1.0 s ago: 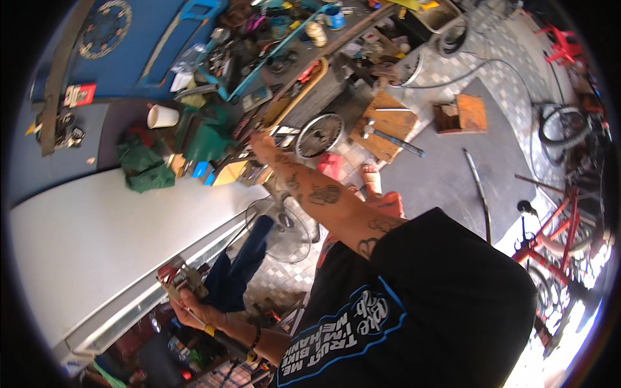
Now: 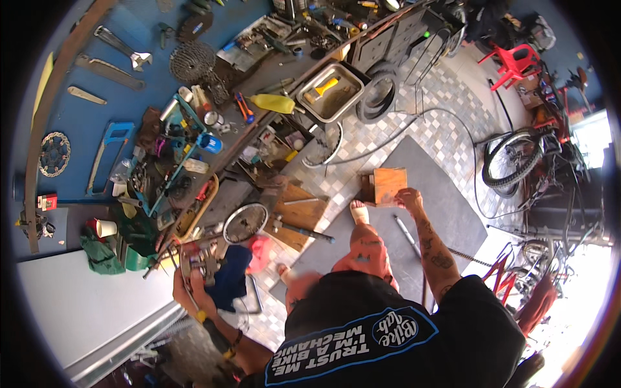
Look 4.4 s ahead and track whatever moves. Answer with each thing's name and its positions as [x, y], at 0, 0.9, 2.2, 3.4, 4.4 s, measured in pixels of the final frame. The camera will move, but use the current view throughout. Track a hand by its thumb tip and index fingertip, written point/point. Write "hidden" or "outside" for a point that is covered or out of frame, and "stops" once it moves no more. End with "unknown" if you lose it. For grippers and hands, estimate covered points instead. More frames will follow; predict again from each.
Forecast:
red and silver bicycle pedal: [197, 262] [281, 253] [309, 31] [323, 51] [332, 36]
yellow and black screwdriver: [202, 316] [299, 317] [337, 30] [282, 57] [282, 57]
dark blue cloth: [229, 276] [314, 280] outside stops
left hand: [193, 269]/[189, 262] [284, 264]/[277, 263] [316, 33]/[303, 37] [261, 77]/[255, 71] [262, 57]/[255, 58]
right hand: [398, 191]/[398, 191] [325, 100]/[325, 98] [356, 3]/outside [328, 55]/[323, 49] [337, 40]/[331, 33]

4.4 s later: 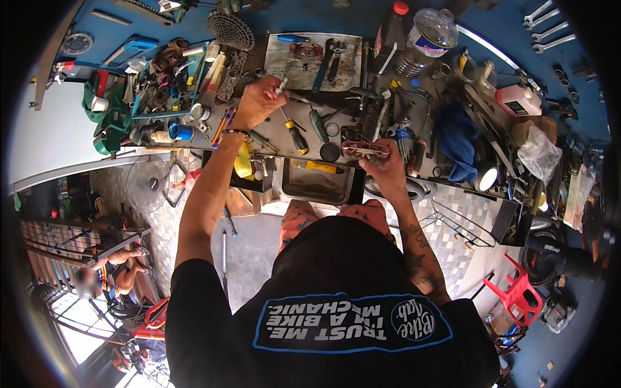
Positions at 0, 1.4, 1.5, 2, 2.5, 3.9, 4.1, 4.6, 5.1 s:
red and silver bicycle pedal: [365, 151] [340, 153] [330, 159] [264, 163] [250, 160] [282, 146] [287, 153] stops
silver ratchet wrench: [296, 98] [308, 160] [295, 162] [271, 202] [259, 199] [285, 205] [284, 212] stops
tool with dark green handle: [318, 125] [318, 125] [318, 125] [316, 125] [326, 77] [348, 107] [355, 118] [363, 116] [365, 125]
left hand: [284, 95]/[279, 87] [324, 171]/[309, 150] [317, 166]/[300, 151] [246, 171]/[262, 170] [233, 171]/[243, 167] [255, 155]/[273, 172] [263, 155]/[280, 174] [262, 150]/[275, 167] [258, 154]/[272, 165]
right hand: [361, 162]/[371, 146] [342, 168]/[336, 141] [333, 168]/[328, 140] [314, 117]/[307, 109] [313, 85]/[311, 91] [311, 115]/[330, 129] [317, 123]/[335, 133] [329, 116]/[335, 125] [331, 121]/[335, 132]

